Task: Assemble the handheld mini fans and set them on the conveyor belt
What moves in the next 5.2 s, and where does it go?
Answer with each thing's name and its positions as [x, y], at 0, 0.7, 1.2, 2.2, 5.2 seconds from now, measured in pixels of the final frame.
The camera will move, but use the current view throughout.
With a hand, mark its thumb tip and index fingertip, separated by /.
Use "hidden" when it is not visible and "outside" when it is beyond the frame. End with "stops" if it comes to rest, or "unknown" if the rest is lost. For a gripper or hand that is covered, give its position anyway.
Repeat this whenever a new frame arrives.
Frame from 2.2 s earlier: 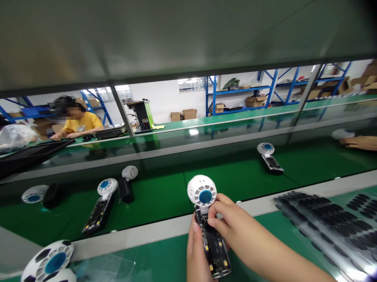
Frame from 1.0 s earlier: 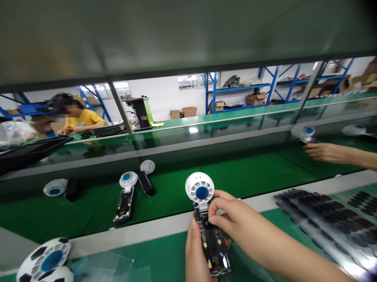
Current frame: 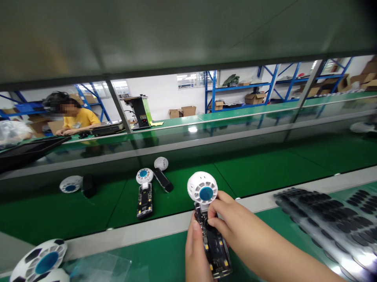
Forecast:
mini fan with white head and black handle: [208, 222] [207, 221] [207, 221] [206, 220] [188, 195]
left hand: [193, 218]/[198, 211] [194, 219]/[197, 211] [193, 217]/[200, 210] [192, 218]/[200, 210] [169, 191]/[162, 187]
right hand: [215, 216]/[216, 226] [213, 217]/[210, 226] [213, 215]/[212, 223] [212, 215]/[211, 223] [216, 182]/[219, 167]

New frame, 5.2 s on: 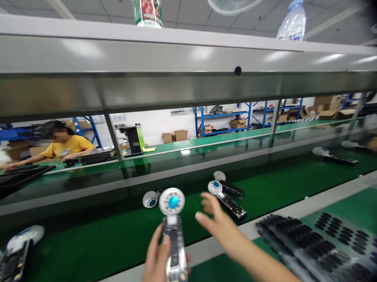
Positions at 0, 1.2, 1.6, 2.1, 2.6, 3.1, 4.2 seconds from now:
mini fan with white head and black handle: [174, 232] [150, 218] stops
mini fan with white head and black handle: [226, 199] [270, 247] [261, 239] stops
mini fan with white head and black handle: [229, 186] [280, 226] [272, 237] [272, 237] [272, 237] [272, 237] hidden
mini fan with white head and black handle: [152, 200] [175, 189] [190, 212] [181, 218] [217, 227] [221, 229] [214, 232]
left hand: [157, 227]/[151, 224] [195, 197]/[190, 190] [185, 213]/[184, 201] [181, 217]/[190, 216] [222, 248]/[208, 219] [227, 249]/[214, 229] [227, 249]/[208, 226]
right hand: [201, 215]/[204, 198] [289, 264]/[288, 250] outside outside [229, 243]/[237, 254] [228, 190]/[233, 195] [220, 233]/[222, 241]

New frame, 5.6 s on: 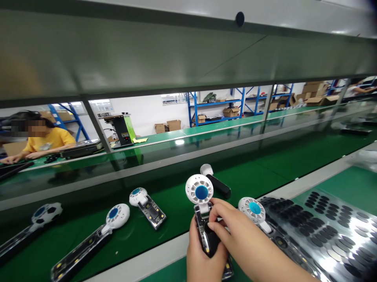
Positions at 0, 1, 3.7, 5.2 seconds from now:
mini fan with white head and black handle: [206, 219] [241, 166] stops
mini fan with white head and black handle: [147, 207] [172, 201] [196, 238] [198, 233]
left hand: [221, 232]/[201, 212] [179, 192]/[178, 191] [189, 222]/[210, 231] unknown
right hand: [216, 222]/[216, 228] outside [211, 231]/[209, 235] [215, 235]/[211, 236]

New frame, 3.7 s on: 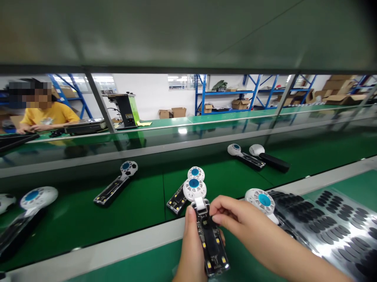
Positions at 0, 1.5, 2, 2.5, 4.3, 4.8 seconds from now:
mini fan with white head and black handle: [204, 224] [208, 220] [207, 220] [206, 221] [136, 186] [136, 186]
mini fan with white head and black handle: [184, 192] [184, 192] [184, 192] [184, 192] [172, 237] [179, 249]
right hand: [216, 217]/[214, 221] [220, 221]/[216, 222] [219, 221]/[215, 223] [222, 221]/[215, 226] outside unknown

